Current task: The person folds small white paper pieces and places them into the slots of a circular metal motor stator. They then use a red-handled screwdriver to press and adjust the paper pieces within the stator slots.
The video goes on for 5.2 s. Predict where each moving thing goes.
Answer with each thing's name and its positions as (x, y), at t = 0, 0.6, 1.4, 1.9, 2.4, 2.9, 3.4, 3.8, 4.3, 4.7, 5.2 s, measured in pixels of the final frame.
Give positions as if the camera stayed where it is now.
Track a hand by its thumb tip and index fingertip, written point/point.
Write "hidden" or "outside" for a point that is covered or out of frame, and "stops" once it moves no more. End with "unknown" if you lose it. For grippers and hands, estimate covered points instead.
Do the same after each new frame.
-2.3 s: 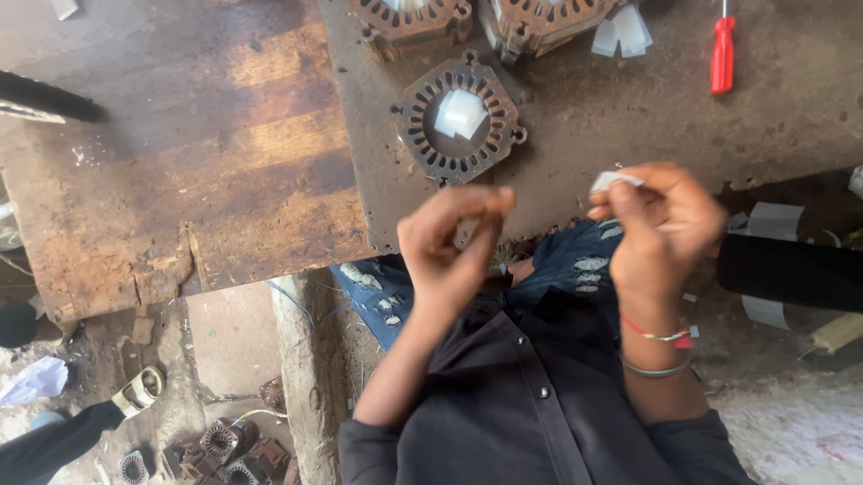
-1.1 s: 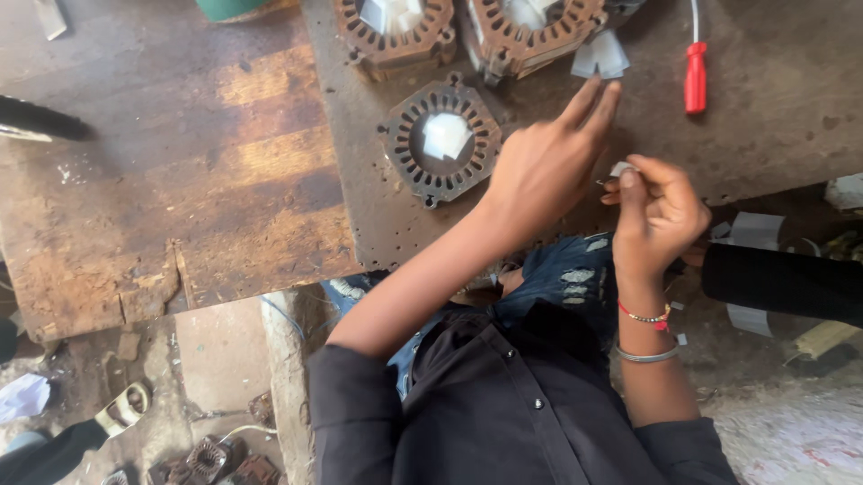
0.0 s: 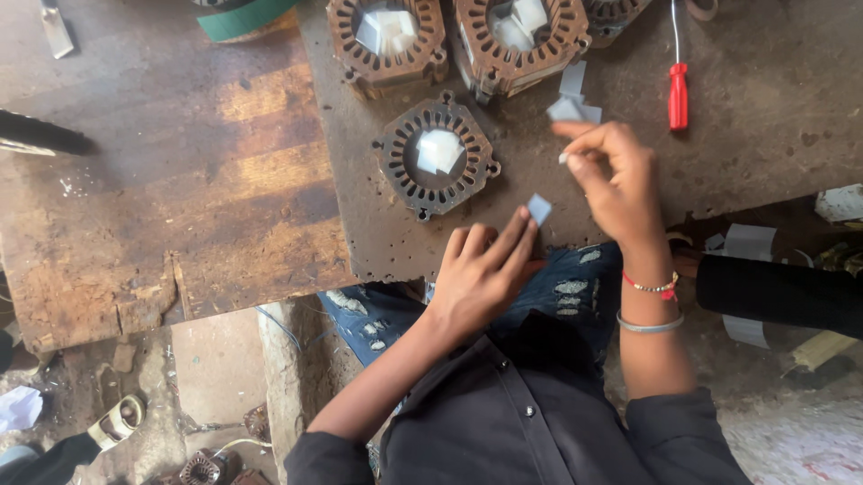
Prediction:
small folded white paper piece: (565, 158) (535, 251) (536, 263) (537, 272) (537, 259) (555, 213) (604, 178) (635, 172) (629, 174) (621, 180) (539, 246)
white paper piece: (539, 209) (524, 254) (526, 266) (527, 273) (531, 260) (487, 202) (446, 149) hidden hidden hidden hidden
white paper piece: hidden hidden hidden hidden hidden hidden hidden hidden (539, 161) (515, 244) (525, 248)
left hand: (537, 264)/(531, 222) (508, 264)/(510, 244) (509, 272)/(518, 245) (506, 282)/(504, 264) (524, 271)/(518, 265) (510, 243)/(503, 207) (430, 160)/(442, 141) (530, 188)/(555, 132) (554, 229)/(545, 171) (505, 264)/(515, 245) (513, 258)/(510, 240)
right hand: (573, 153)/(571, 146) (535, 257)/(539, 234) (543, 263)/(542, 252) (558, 283)/(537, 269) (547, 259)/(542, 257) (565, 215)/(565, 215) (613, 179)/(617, 171) (636, 177)/(645, 171) (633, 176)/(642, 170) (625, 184)/(632, 182) (534, 255)/(540, 232)

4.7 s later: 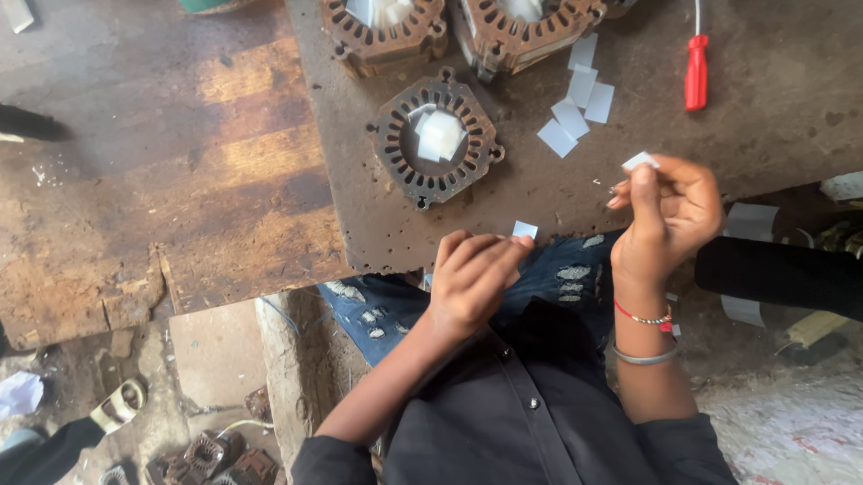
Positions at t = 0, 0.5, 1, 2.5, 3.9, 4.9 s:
small folded white paper piece: (641, 162) (552, 234) (538, 252) (540, 242) (754, 115) (556, 242)
white paper piece: (525, 232) (536, 238) (534, 256) (530, 244) hidden hidden
white paper piece: (557, 137) (557, 137) (557, 137) (557, 137) hidden (544, 245)
left hand: (513, 252)/(524, 233) (524, 248)/(521, 229) (514, 267)/(522, 244) (516, 258)/(513, 233) (492, 245)/(511, 223) (525, 249)/(529, 229)
right hand: (644, 165)/(652, 164) (546, 244)/(554, 220) (542, 250)/(545, 238) (547, 245)/(548, 233) (766, 115)/(781, 117) (551, 250)/(564, 229)

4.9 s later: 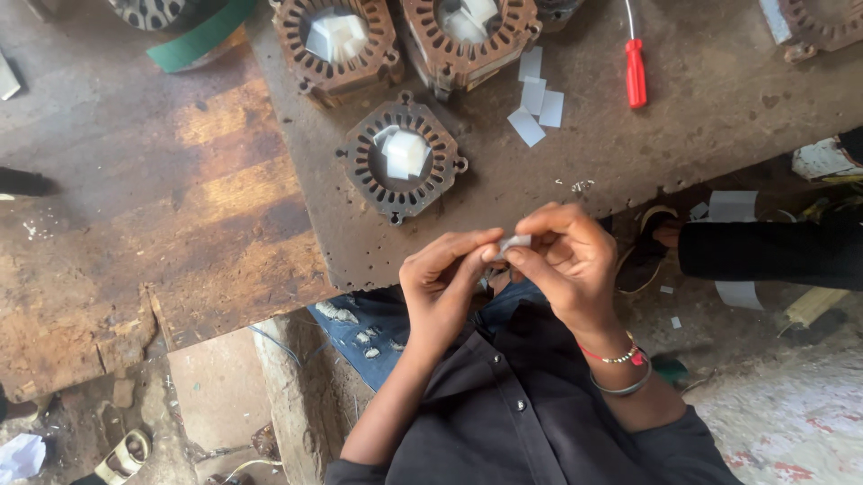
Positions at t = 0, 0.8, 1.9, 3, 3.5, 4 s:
small folded white paper piece: (519, 241) (507, 248) (510, 246) (613, 145) (596, 152) (519, 239)
white paper piece: (526, 127) (526, 127) (526, 127) (526, 127) (500, 231) (502, 245)
left hand: (493, 252)/(494, 232) (487, 259)/(490, 239) (492, 262)/(494, 248) (497, 205)/(511, 161) (494, 262)/(510, 228) (499, 259)/(496, 229)
right hand: (516, 249)/(524, 228) (513, 247)/(512, 241) (513, 245)/(510, 243) (611, 148)/(617, 143) (594, 153)/(601, 151) (517, 244)/(519, 228)

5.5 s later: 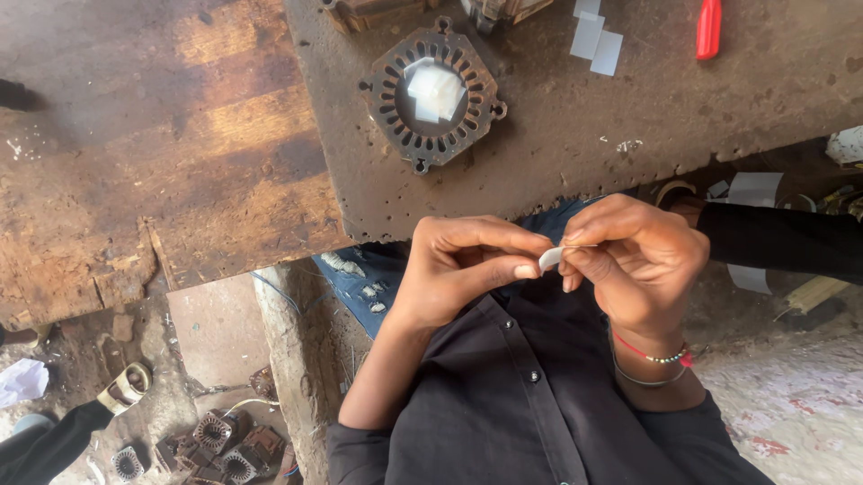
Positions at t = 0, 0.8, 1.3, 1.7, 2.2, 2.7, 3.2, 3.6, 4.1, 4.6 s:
small folded white paper piece: (553, 256) (540, 241) (582, 160) (620, 120) (650, 127) (546, 217) (547, 226) (554, 228) (550, 246) (551, 237)
white paper piece: (549, 260) (533, 244) (503, 182) (434, 83) hidden hidden hidden hidden hidden hidden
white paper piece: (607, 53) (607, 53) (607, 53) (607, 53) (590, 85) (540, 220) (542, 228) (541, 231) (540, 250) (543, 240)
left hand: (526, 266)/(535, 241) (516, 250)/(514, 237) (470, 206)/(471, 193) (433, 122)/(431, 80) (573, 156)/(585, 108) (524, 219)/(526, 198) (529, 240)/(531, 220) (524, 245)/(527, 217) (515, 256)/(514, 238) (526, 257)/(526, 239)
right hand: (568, 242)/(576, 234) (560, 241)/(543, 235) (588, 170)/(589, 176) (626, 123)/(630, 121) (647, 137)/(669, 118) (552, 214)/(556, 201) (554, 225)/(555, 213) (559, 233)/(556, 223) (560, 246)/(546, 237) (555, 238)/(551, 238)

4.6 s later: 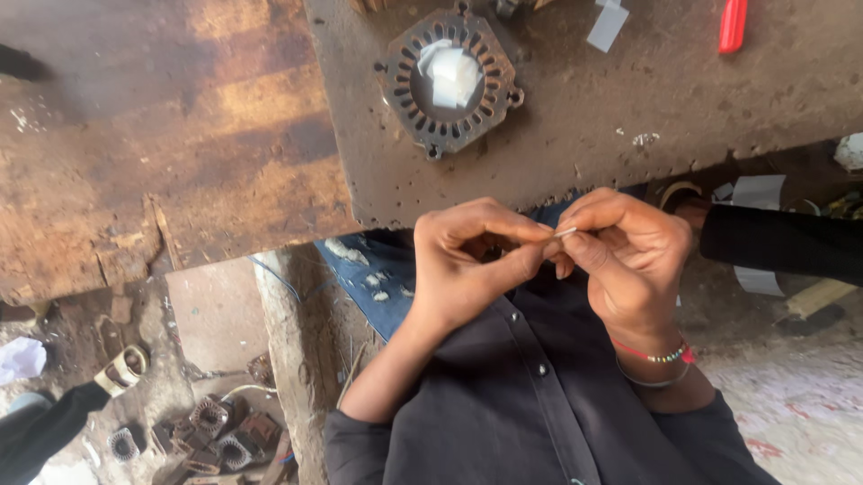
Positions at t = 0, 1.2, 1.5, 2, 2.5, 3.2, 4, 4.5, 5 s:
small folded white paper piece: (565, 232) (632, 130) (634, 138) (567, 189) (561, 198) (571, 219) (556, 182) (577, 145) (622, 105)
white paper piece: (607, 27) (618, 17) (578, 136) (564, 193) (558, 197) (566, 220) (551, 170) (533, 140) (464, 52)
left hand: (538, 251)/(540, 233) (607, 93)/(610, 22) (566, 222)/(560, 157) (546, 200)/(549, 182) (540, 215)/(545, 189) (547, 232)/(555, 203) (537, 197)/(538, 183) (506, 175)/(508, 155) (462, 102)/(486, 51)
right hand: (569, 233)/(564, 233) (636, 132)/(640, 123) (636, 143)/(645, 134) (566, 201)/(573, 191) (572, 200)/(572, 194) (582, 213)/(589, 211) (564, 186)/(565, 184) (584, 149)/(586, 155) (630, 112)/(636, 108)

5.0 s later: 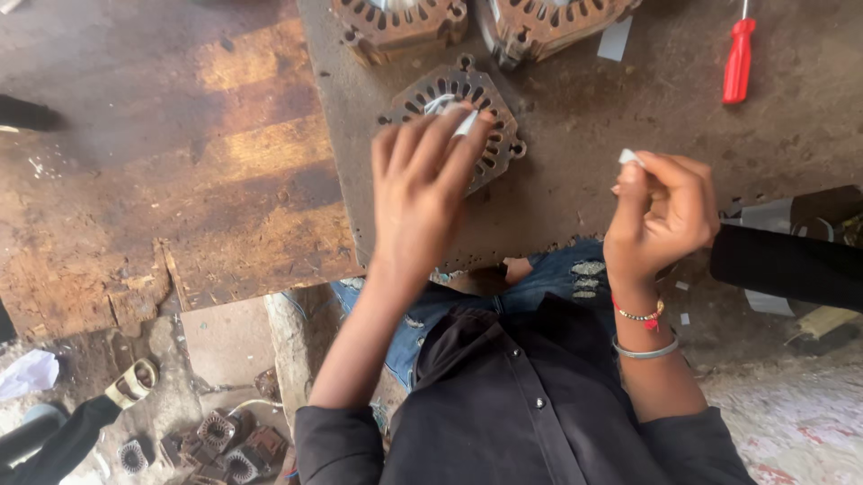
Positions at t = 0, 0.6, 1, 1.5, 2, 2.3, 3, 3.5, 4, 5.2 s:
small folded white paper piece: (628, 158) (653, 169) (644, 165) (639, 176) (554, 224) (566, 228) (602, 239) (582, 216) (572, 209) (587, 285)
white paper piece: (614, 38) (593, 107) (554, 204) (558, 237) (551, 227) (559, 228) (580, 232) (577, 217) (569, 213) (580, 278)
left hand: (465, 159)/(489, 115) (591, 189)/(602, 127) (541, 267)/(572, 229) (541, 255)/(552, 237) (532, 232)/(535, 217) (534, 228)/(534, 215) (577, 254)/(576, 210) (560, 232)/(564, 207) (549, 233)/(549, 210) (561, 291)/(574, 262)
right hand: (637, 165)/(643, 160) (662, 176)/(668, 172) (645, 174)/(654, 170) (643, 181)/(649, 174) (556, 229)/(561, 218) (555, 224)/(556, 209) (615, 244)/(621, 236) (593, 221)/(596, 213) (585, 222)/(590, 217) (609, 271)/(616, 275)

